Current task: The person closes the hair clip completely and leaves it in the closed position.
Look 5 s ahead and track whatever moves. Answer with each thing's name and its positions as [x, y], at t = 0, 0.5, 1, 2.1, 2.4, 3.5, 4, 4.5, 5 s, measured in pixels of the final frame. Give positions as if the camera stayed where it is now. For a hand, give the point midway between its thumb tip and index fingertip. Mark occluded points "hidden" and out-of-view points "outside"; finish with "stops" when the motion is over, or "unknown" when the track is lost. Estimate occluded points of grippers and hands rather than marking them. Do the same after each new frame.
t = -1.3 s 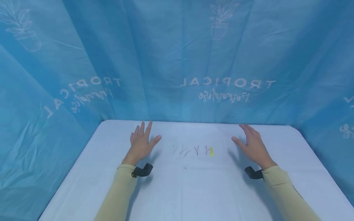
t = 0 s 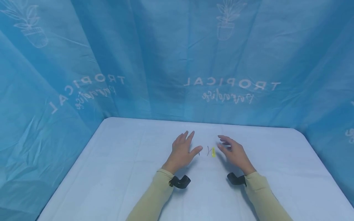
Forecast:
left hand: [198, 140] [210, 148] [214, 154] [214, 154] [214, 155] [212, 156] [210, 153] [211, 149] [212, 147]
right hand: [220, 141] [217, 145] [216, 147] [216, 149] [217, 149] [217, 150] stops

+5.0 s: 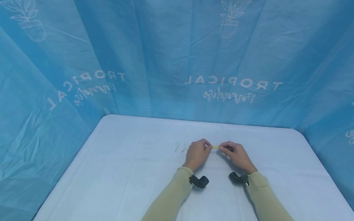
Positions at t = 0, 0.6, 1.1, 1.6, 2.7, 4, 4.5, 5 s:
left hand: [212, 146] [213, 146] [213, 146] [213, 146] [213, 147] [213, 145] [215, 147] [218, 152]

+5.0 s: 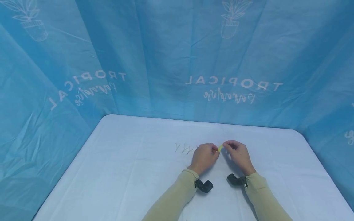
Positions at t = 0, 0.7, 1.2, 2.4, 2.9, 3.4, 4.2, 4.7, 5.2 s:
yellow hair clip: [220, 148] [222, 151] [223, 152] [224, 153] stops
left hand: [219, 152] [221, 155] [223, 156] [224, 156] [219, 153] [212, 151] [208, 151] [208, 153] [208, 154]
right hand: [225, 144] [225, 146] [224, 147] [225, 148] [226, 145] [222, 144] [214, 146] stops

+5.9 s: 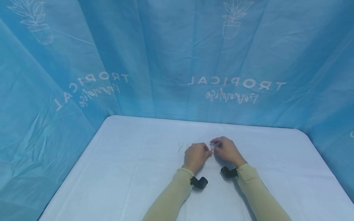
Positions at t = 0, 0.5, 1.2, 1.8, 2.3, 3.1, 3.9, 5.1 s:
left hand: [211, 152] [212, 150] [213, 148] [213, 147] stops

